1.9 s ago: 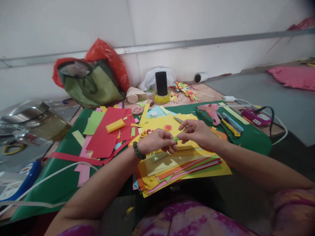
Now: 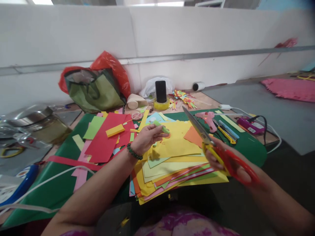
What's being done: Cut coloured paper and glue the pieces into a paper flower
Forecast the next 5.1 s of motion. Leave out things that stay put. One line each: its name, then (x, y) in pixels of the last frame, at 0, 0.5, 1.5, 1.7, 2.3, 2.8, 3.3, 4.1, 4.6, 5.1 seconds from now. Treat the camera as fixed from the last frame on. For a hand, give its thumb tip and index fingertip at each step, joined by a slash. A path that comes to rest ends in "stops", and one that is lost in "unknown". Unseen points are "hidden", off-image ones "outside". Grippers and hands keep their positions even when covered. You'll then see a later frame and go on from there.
scissors with red and yellow handles: (217, 149) (212, 165) (209, 164) (211, 164) (211, 166) (209, 165) (208, 165) (207, 165) (207, 164) (213, 158)
small green paper piece: (162, 128) (162, 126) (165, 130) (166, 130) (168, 134) (168, 135) (170, 138) (173, 141) (174, 142) (175, 145)
left hand: (163, 126)/(164, 129) (163, 124)/(164, 127) (170, 130)/(168, 133) (170, 130)/(169, 134) (173, 138)/(175, 139) (174, 139)/(176, 141) (177, 143)/(176, 144) (170, 143)/(181, 145) (170, 145)/(183, 148) (172, 144)/(181, 148)
right hand: (216, 153)/(201, 141) (239, 166)/(193, 168) (227, 153)/(190, 169) (228, 153)/(192, 169) (230, 155)/(193, 171) (227, 154)/(193, 173) (226, 156)/(193, 173) (225, 157)/(192, 176) (226, 159)/(192, 175) (226, 145)/(194, 160)

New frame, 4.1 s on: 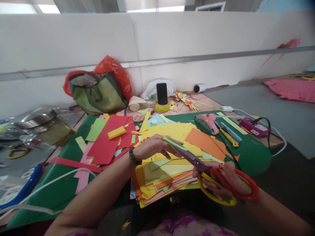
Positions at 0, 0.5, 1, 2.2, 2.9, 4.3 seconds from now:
scissors with red and yellow handles: (208, 168) (207, 168) (214, 161) (202, 137) (202, 137) hidden
small green paper piece: (173, 144) (174, 145) (176, 148) (171, 142) (174, 144) (166, 132)
thin green paper strip: hidden hidden (174, 154) hidden (179, 169) (179, 169)
left hand: (170, 145)/(182, 148) (171, 148)/(183, 150) (173, 146)/(182, 151) (175, 142)/(173, 147) (177, 147)/(175, 152) (169, 134)/(166, 136)
right hand: (226, 160)/(193, 179) (227, 163)/(193, 178) (227, 148)/(195, 163) (172, 142)/(176, 147) (174, 142)/(175, 142) (166, 132)/(171, 134)

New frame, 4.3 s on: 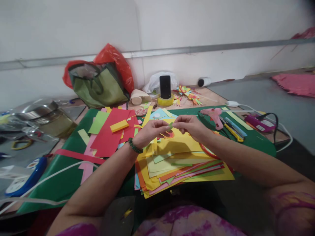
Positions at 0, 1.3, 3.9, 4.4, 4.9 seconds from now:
pink hot glue gun: (213, 115) (213, 115) (196, 141) (193, 139) (195, 142)
small green paper piece: (171, 126) (174, 131) (176, 147) stops
left hand: (174, 127)/(170, 130) (177, 132)/(173, 134) (171, 149)/(174, 151) stops

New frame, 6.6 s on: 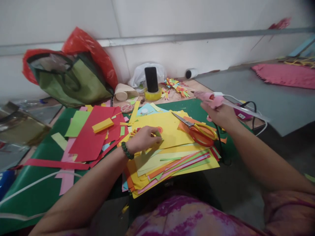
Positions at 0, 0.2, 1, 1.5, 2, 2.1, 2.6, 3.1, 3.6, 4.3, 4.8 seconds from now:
pink hot glue gun: (211, 100) (209, 101) (201, 109) stops
small green paper piece: (161, 140) (162, 133) (170, 126) (167, 129) (167, 127) (166, 127) (165, 130) (167, 132) (179, 122) (149, 114) (164, 128)
left hand: (162, 139)/(160, 141) (164, 132)/(161, 132) (164, 133)/(173, 134) (168, 132)/(169, 133) (169, 130)/(162, 125) (169, 130)/(163, 122) (169, 133)/(164, 132) (171, 140)/(169, 135) (166, 134)/(165, 133) (154, 114)/(149, 118) (167, 127)/(161, 130)

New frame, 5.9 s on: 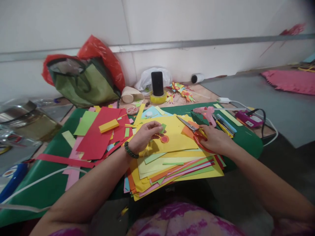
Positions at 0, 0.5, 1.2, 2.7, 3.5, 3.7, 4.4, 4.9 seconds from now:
scissors with red and yellow handles: (197, 133) (209, 144) (202, 155) (176, 143) stops
pink hot glue gun: (207, 113) (207, 113) (207, 113) (219, 104) (155, 135) (155, 134) (155, 135) (158, 135)
small green paper piece: (163, 128) (164, 129) (166, 133) (138, 145) (141, 144) stops
left hand: (165, 127)/(161, 129) (166, 128)/(162, 129) (169, 133)/(165, 134) (133, 148)/(137, 149) (132, 150)/(140, 151) stops
right hand: (200, 138)/(199, 128) (204, 150)/(196, 131) (195, 160)/(189, 142) (201, 110)/(198, 104) (152, 144)/(150, 143) (152, 143)/(151, 142) (156, 142)/(151, 142) (157, 143)/(151, 143)

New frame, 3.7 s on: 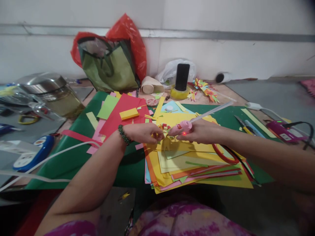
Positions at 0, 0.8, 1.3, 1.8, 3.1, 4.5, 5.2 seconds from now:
pink hot glue gun: (182, 128) (181, 130) (184, 131) hidden (235, 118) stops
small green paper piece: (165, 134) (165, 135) (166, 136) (165, 135) (163, 114) (166, 135) (168, 134)
left hand: (154, 142)/(163, 144) (155, 142)/(163, 143) (155, 142)/(163, 143) (154, 141)/(162, 143) (166, 116)/(159, 114) (162, 129)/(163, 126) (162, 129)/(164, 127)

